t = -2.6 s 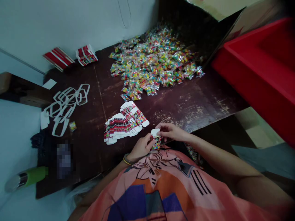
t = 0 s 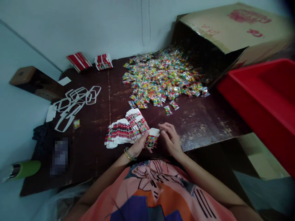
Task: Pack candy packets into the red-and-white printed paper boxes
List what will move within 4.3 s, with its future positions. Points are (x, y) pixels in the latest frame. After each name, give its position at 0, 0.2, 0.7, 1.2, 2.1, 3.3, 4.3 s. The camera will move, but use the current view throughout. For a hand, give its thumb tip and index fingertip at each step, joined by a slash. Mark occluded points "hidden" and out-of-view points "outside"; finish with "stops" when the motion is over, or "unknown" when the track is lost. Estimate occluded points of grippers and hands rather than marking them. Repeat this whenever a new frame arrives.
red-and-white printed paper box: (152, 140) (151, 141) (152, 137) (201, 163) hidden hidden hidden
red-and-white printed paper box: (142, 125) (142, 125) (142, 125) (142, 125) (136, 140) (146, 155) (142, 184)
left hand: (151, 134)/(157, 137) (152, 136)/(157, 136) (154, 138)/(157, 134) (152, 141)/(154, 141) (139, 136)/(143, 130) (156, 160)/(153, 155) (138, 179)/(142, 158)
right hand: (160, 134)/(155, 129) (157, 139)/(154, 132) (156, 135)/(151, 132) (170, 145)/(167, 145) (144, 148)/(138, 144) (147, 158)/(146, 158) (141, 182)/(140, 186)

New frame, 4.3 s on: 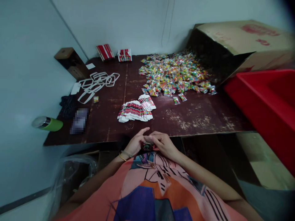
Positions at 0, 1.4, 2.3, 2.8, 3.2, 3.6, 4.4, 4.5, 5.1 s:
red-and-white printed paper box: (148, 145) (156, 122) (161, 128) (159, 126) (174, 133) hidden hidden hidden hidden
red-and-white printed paper box: (148, 103) (148, 103) (148, 103) (148, 103) (148, 103) (147, 102) (152, 133) (155, 134) (158, 138)
clear packet of colorful candy: (176, 100) (170, 136) hidden hidden hidden hidden hidden hidden hidden
left hand: (146, 139)/(150, 128) (158, 127)/(157, 124) (160, 130)/(163, 131) (160, 130)/(163, 129) (161, 131)/(163, 127) (157, 128)/(159, 127) (160, 133)/(157, 134) (162, 136)/(159, 137) (157, 136)/(155, 127)
right hand: (150, 136)/(148, 142) (173, 136)/(170, 132) (160, 130)/(158, 126) (161, 126)/(157, 124) (177, 133)/(171, 131) (156, 112)/(153, 105) (152, 127)/(152, 127) (155, 130)/(155, 132) (162, 129)/(161, 129)

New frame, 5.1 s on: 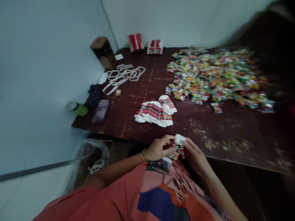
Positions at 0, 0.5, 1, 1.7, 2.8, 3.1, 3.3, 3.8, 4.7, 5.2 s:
red-and-white printed paper box: (175, 150) (176, 155) (176, 153) (179, 135) (186, 143) (186, 141) (185, 141) (228, 175) hidden hidden
red-and-white printed paper box: (168, 105) (168, 105) (168, 105) (168, 105) (168, 105) (168, 105) (168, 105) (168, 105) (167, 103) (168, 135)
clear packet of colorful candy: (217, 108) (217, 108) (217, 108) (187, 150) hidden hidden hidden hidden hidden hidden
left hand: (176, 151)/(175, 139) (174, 147)/(177, 140) (173, 151)/(177, 136) (178, 141)/(179, 133) (182, 140)/(188, 142) (183, 143)/(186, 140) (182, 144)/(184, 142) (182, 138)/(185, 141) (172, 130)/(174, 133) (176, 139)/(176, 137)
right hand: (184, 144)/(182, 143) (177, 146)/(174, 151) (187, 138)/(181, 134) (193, 152)/(189, 146) (188, 144)/(182, 137) (187, 141)/(183, 137) (187, 141)/(183, 137) (210, 158)/(204, 158) (171, 110)/(169, 106) (175, 136)/(172, 131)

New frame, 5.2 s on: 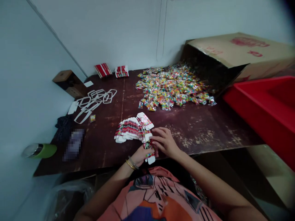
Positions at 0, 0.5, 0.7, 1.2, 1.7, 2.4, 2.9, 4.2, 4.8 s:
red-and-white printed paper box: (149, 149) (154, 160) (156, 158) (161, 165) (156, 167) (158, 163) (148, 158) (155, 152) (157, 151)
left hand: (156, 150)/(156, 149) (162, 167)/(160, 162) (163, 156)/(157, 157) (161, 161)/(163, 164) (155, 158)/(161, 154) (158, 162)/(159, 150) (145, 166)/(150, 161) (162, 157)/(162, 149) (159, 147)/(163, 146)
right hand: (154, 148)/(150, 144) (158, 156)/(159, 158) (160, 150)/(158, 148) (161, 161)/(161, 157) (154, 158)/(152, 159) (161, 160)/(155, 157) (192, 109)/(190, 106) (161, 145)/(156, 142) (161, 149)/(156, 148)

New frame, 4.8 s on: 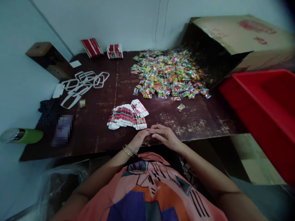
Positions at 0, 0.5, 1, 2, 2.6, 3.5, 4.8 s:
red-and-white printed paper box: (141, 109) (141, 109) (141, 109) (139, 109) (146, 140) (148, 150) (147, 151)
left hand: (151, 133)/(156, 133) (154, 139)/(158, 134) (153, 138)/(156, 135) (140, 129)/(146, 129) (157, 141)/(153, 138) (149, 143)/(154, 145) (148, 147)/(152, 142)
right hand: (154, 135)/(148, 134) (156, 132)/(152, 130) (155, 131)/(151, 129) (148, 116)/(146, 115) (147, 138)/(149, 137) (149, 144)/(148, 144) (153, 146)/(146, 144)

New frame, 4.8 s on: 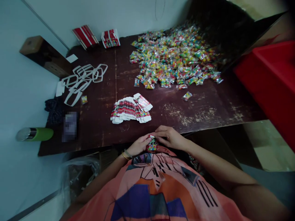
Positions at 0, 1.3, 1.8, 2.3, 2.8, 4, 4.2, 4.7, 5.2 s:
red-and-white printed paper box: (153, 144) (140, 133) (158, 130) (159, 133) (157, 132) hidden hidden hidden hidden
red-and-white printed paper box: (144, 103) (144, 103) (144, 103) (144, 103) (144, 103) (144, 127) (150, 134) (155, 136) (160, 144)
clear packet of colorful candy: (187, 96) (174, 117) (160, 121) hidden hidden hidden hidden hidden hidden
left hand: (153, 140)/(157, 135) (138, 136)/(136, 132) (162, 135)/(160, 126) (157, 125)/(163, 130) (159, 131)/(163, 128) (150, 124)/(152, 120) (159, 134)/(156, 134) (162, 132)/(157, 138) (158, 133)/(166, 139)
right hand: (158, 138)/(150, 137) (172, 120)/(170, 117) (163, 118)/(164, 118) (164, 129)/(160, 121) (163, 128)/(156, 125) (151, 135)/(146, 130) (150, 128)/(150, 125) (158, 129)/(156, 128) (162, 136)/(158, 132)

